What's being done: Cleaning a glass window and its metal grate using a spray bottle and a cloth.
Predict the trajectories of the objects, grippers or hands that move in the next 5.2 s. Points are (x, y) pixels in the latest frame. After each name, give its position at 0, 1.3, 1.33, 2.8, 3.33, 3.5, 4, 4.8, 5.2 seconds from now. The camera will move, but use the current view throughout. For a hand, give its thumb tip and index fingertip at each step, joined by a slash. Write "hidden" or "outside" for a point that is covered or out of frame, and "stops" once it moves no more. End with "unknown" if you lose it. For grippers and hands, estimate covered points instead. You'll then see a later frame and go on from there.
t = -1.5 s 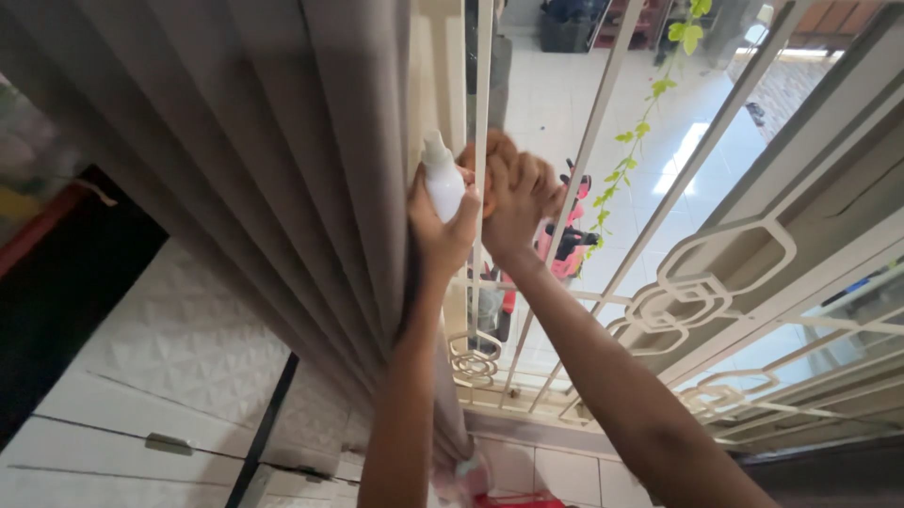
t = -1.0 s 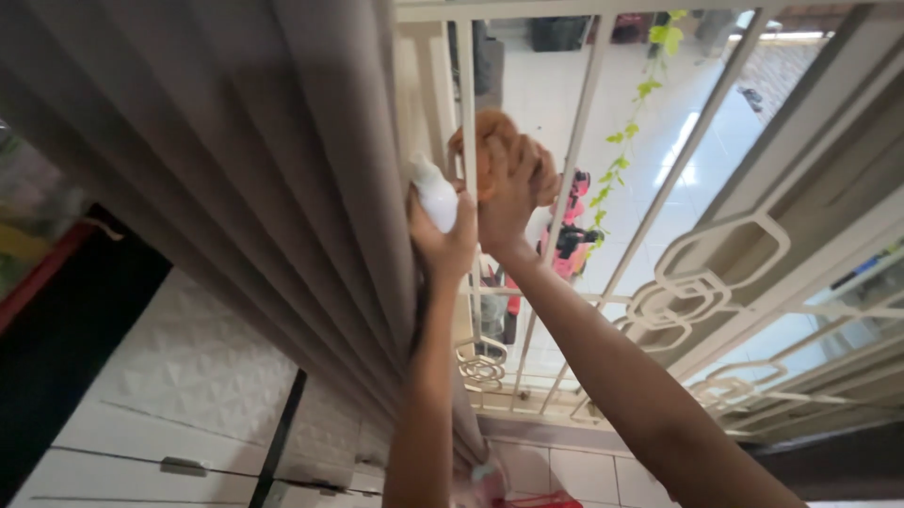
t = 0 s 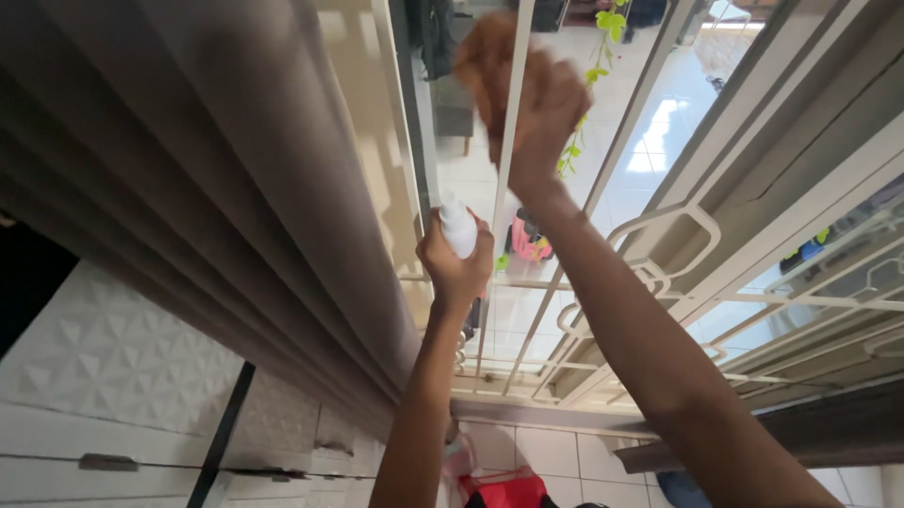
white spray bottle: (456, 227) (490, 238) (494, 237) (689, 195) (682, 238) (684, 236) (667, 226) (512, 242) (508, 248)
orange cloth: (506, 73) (568, 123) (558, 132) (560, 241) (547, 246) (596, 275) (599, 282) (481, 308) (460, 320)
left hand: (480, 224)/(467, 216) (519, 241)/(504, 229) (524, 241)/(508, 226) (568, 216)/(542, 214) (561, 243)/(554, 241) (639, 303)/(611, 260) (649, 306)/(608, 273) (481, 291)/(476, 289) (456, 299)/(444, 302)
right hand: (503, 99)/(563, 55) (547, 132)/(528, 147) (541, 141)/(529, 149) (683, 181)/(675, 170) (740, 166)/(671, 207) (768, 156)/(679, 220) (700, 161)/(640, 223) (484, 236)/(516, 226) (484, 236)/(499, 236)

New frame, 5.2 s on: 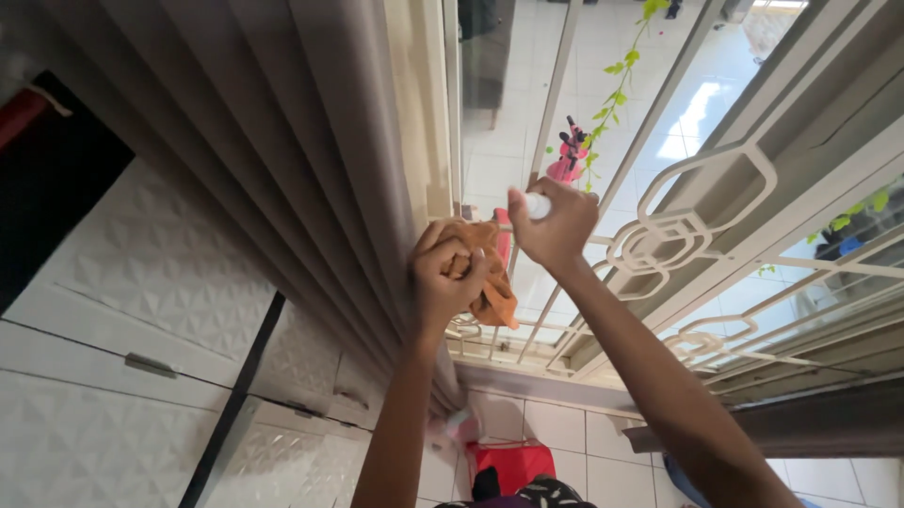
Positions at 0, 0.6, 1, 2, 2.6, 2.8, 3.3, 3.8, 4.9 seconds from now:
white spray bottle: (535, 206) (574, 218) (604, 223) (711, 257) (701, 256) (663, 249) (559, 234) (593, 232) (654, 254)
orange cloth: (480, 271) (526, 287) (550, 283) (641, 290) (630, 291) (608, 292) (538, 302) (546, 294) (653, 223)
left hand: (478, 251)/(467, 252) (522, 267)/(513, 266) (547, 260)/(536, 264) (641, 263)/(625, 267) (628, 261)/(613, 266) (602, 261)/(587, 267) (529, 268)/(517, 273) (540, 260)/(529, 268) (666, 255)/(662, 235)
right hand: (512, 190)/(528, 194) (563, 195)/(556, 217) (599, 198)/(585, 220) (765, 211)/(724, 238) (739, 206)/(701, 235) (685, 213)/(650, 247) (540, 217)/(549, 220) (585, 208)/(571, 237) (721, 263)/(690, 225)

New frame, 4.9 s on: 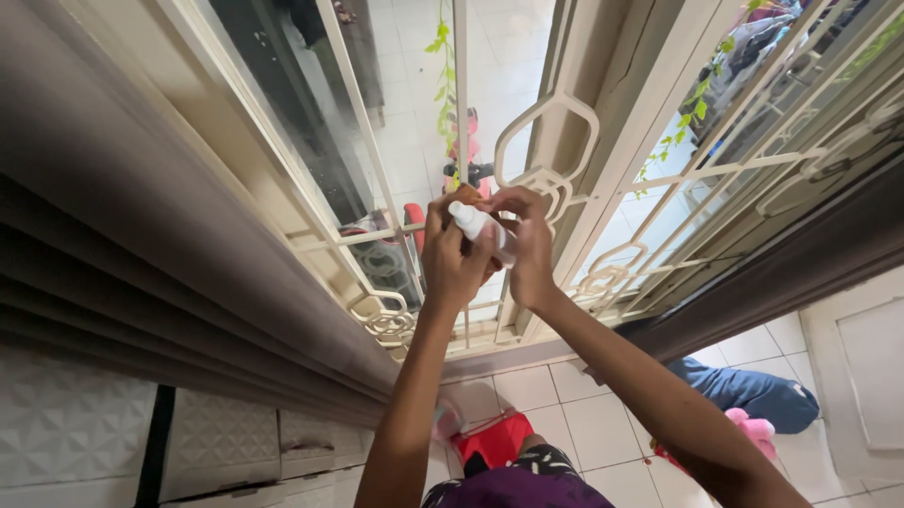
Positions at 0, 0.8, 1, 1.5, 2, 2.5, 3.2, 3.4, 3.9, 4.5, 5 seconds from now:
white spray bottle: (480, 230) (451, 217) (462, 209) (478, 195) (480, 189) (490, 185) (480, 191) stops
orange cloth: (469, 202) (553, 172) (547, 163) (523, 109) (496, 133) (506, 133) (511, 115) (502, 138) (514, 142) (510, 136) (507, 148)
left hand: (491, 227)/(485, 209) (451, 201)/(472, 182) (464, 192)/(461, 170) (490, 189)/(487, 182) (488, 180)/(484, 172) (501, 175)/(489, 166) (483, 178)/(484, 171) (485, 178)/(486, 173) (481, 185)/(487, 182) (485, 176)/(488, 175) (486, 179)/(490, 170)
right hand: (527, 222)/(503, 192) (524, 170)/(584, 129) (521, 162)/(573, 112) (504, 137)/(528, 73) (470, 142)/(457, 118) (479, 142)/(473, 96) (492, 135)/(496, 78) (477, 148)/(468, 131) (497, 153)/(498, 114) (512, 129)/(521, 117) (503, 147)/(525, 138)

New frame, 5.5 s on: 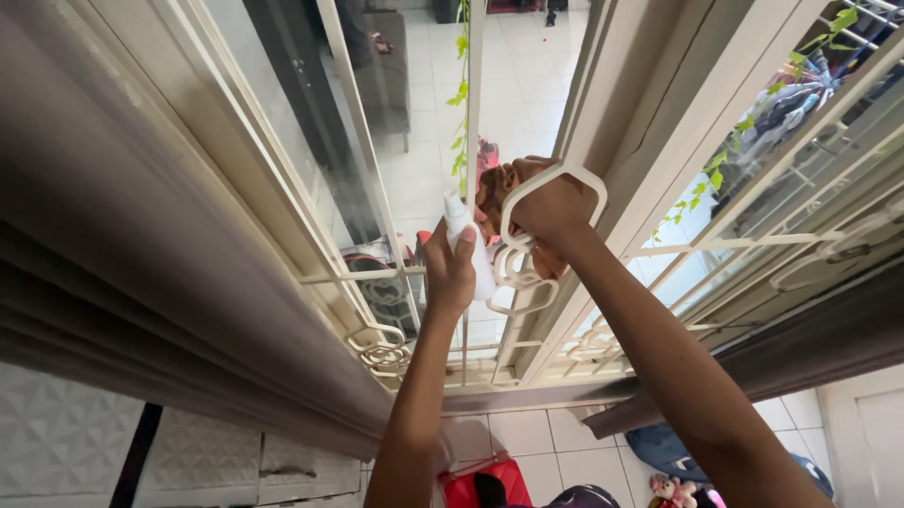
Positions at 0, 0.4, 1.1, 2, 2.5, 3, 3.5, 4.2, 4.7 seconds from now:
white spray bottle: (468, 244) (472, 244) (490, 281) (460, 285) (330, 233) (365, 228) (370, 235) (386, 242) (386, 243)
orange cloth: (506, 195) (511, 199) (541, 229) (524, 266) (350, 105) (383, 154) (457, 162) (405, 185) (500, 180)
left hand: (471, 227)/(479, 218) (476, 229)/(480, 216) (507, 286)/(498, 272) (466, 282)/(471, 276) (327, 213)/(352, 197) (368, 219)/(383, 212) (377, 229)/(392, 220) (387, 236)/(396, 224) (383, 230)/(391, 214)
right hand: (503, 195)/(518, 183) (524, 197)/(533, 185) (573, 222)/(570, 220) (503, 275)/(535, 228) (339, 112)/(352, 62) (377, 173)/(403, 139) (436, 185)/(440, 186) (382, 202)/(404, 156) (509, 181)/(496, 172)

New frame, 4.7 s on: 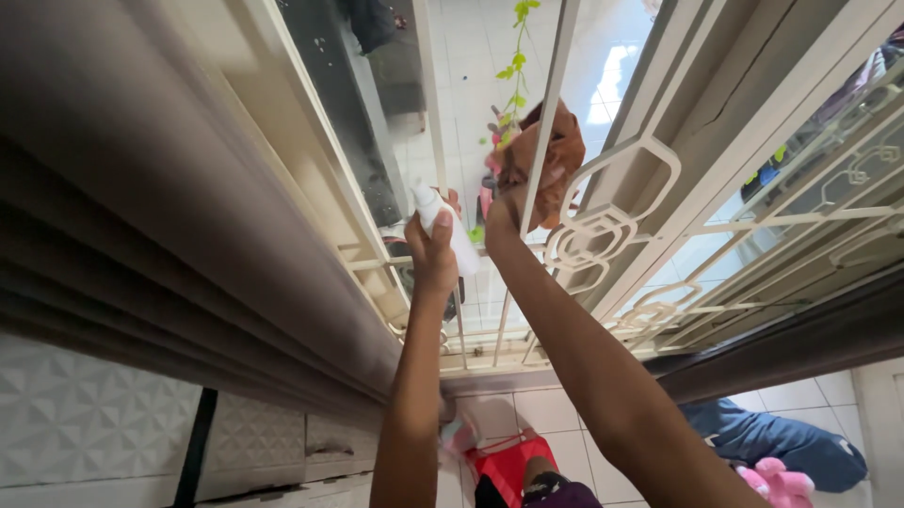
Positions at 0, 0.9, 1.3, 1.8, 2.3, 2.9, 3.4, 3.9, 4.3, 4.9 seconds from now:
white spray bottle: (445, 227) (443, 224) (439, 227) (424, 239) (418, 235) (352, 259) (366, 275) (362, 276) (356, 276) (356, 258)
orange cloth: (544, 162) (480, 153) (446, 174) (436, 193) (446, 203) (420, 136) (419, 189) (406, 192) (394, 216) (346, 86)
left hand: (445, 215)/(447, 198) (440, 213)/(452, 209) (438, 215)/(446, 207) (407, 214)/(417, 206) (414, 212)/(425, 210) (357, 252)/(362, 242) (367, 260)/(375, 261) (361, 258)/(374, 260) (355, 262)/(369, 262) (344, 242)/(357, 232)
right hand: (555, 163)/(537, 155) (487, 161)/(509, 131) (438, 179)/(446, 136) (484, 174)/(485, 152) (458, 180)/(451, 173) (383, 166)/(371, 154) (393, 228)/(384, 210) (391, 185)/(392, 175) (388, 254)/(380, 247) (338, 120)/(317, 67)

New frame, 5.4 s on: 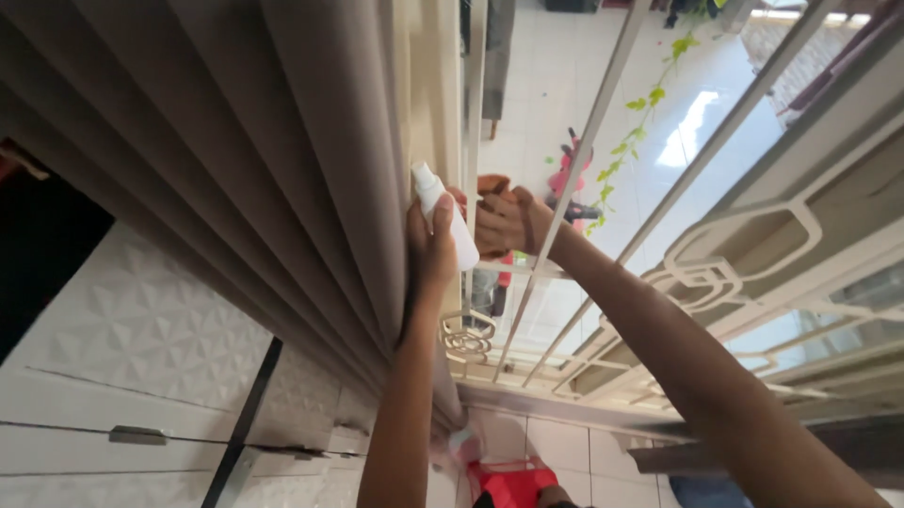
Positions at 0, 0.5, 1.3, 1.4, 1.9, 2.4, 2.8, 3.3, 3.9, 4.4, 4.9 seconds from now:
white spray bottle: (446, 216) (449, 231) (464, 238) (461, 236) (458, 233) (460, 230) (533, 242) (640, 285) (686, 270) (667, 265) (671, 265)
orange cloth: (497, 212) (512, 89) (591, 53) (562, 74) (512, 182) (671, 163) (571, 163) (665, 237) (732, 218) (695, 238) (694, 242)
left hand: (445, 204)/(454, 203) (447, 211)/(461, 213) (459, 216)/(467, 219) (459, 214)/(465, 217) (457, 215)/(461, 221) (466, 215)/(465, 212) (550, 233)/(523, 218) (652, 280)/(627, 242) (704, 256)/(678, 227) (687, 256)/(677, 254) (690, 257)/(682, 255)
right hand: (493, 233)/(473, 219) (495, 114)/(508, 68) (573, 77)/(639, 24) (550, 106)/(596, 53) (505, 193)/(488, 166) (611, 166)/(596, 170) (568, 181)/(607, 145) (676, 266)/(713, 230) (741, 208)/(773, 193) (727, 221)/(742, 223) (723, 218)/(743, 224)

